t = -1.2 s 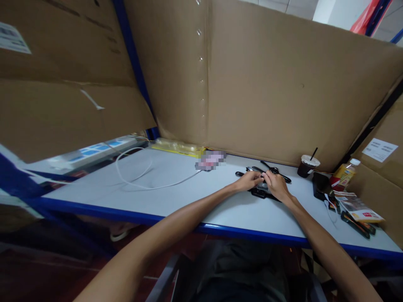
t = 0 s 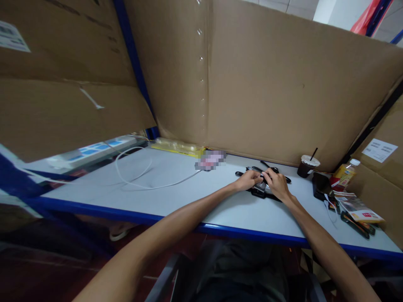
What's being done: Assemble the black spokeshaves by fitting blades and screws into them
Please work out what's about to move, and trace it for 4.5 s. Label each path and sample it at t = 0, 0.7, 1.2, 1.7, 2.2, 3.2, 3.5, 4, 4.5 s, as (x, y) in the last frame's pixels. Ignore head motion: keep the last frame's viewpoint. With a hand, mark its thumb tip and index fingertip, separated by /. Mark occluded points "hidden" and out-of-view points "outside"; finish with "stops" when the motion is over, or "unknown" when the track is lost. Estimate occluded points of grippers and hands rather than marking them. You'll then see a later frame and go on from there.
small black spokeshave cap: hidden (239, 153) (234, 159) (234, 161) stops
small steel blade: (262, 178) (240, 159) (234, 164) (234, 167) stops
left hand: (266, 180)/(256, 182) (240, 154)/(240, 158) (235, 161)/(232, 160) (234, 162)/(232, 165) (234, 163)/(231, 166) (235, 162)/(231, 167) (233, 160)/(229, 165) (244, 165)/(243, 166) (253, 180)/(255, 182)
right hand: (264, 173)/(264, 176) (272, 169)/(271, 173) (274, 171)/(274, 174) (276, 171)/(276, 174) stops

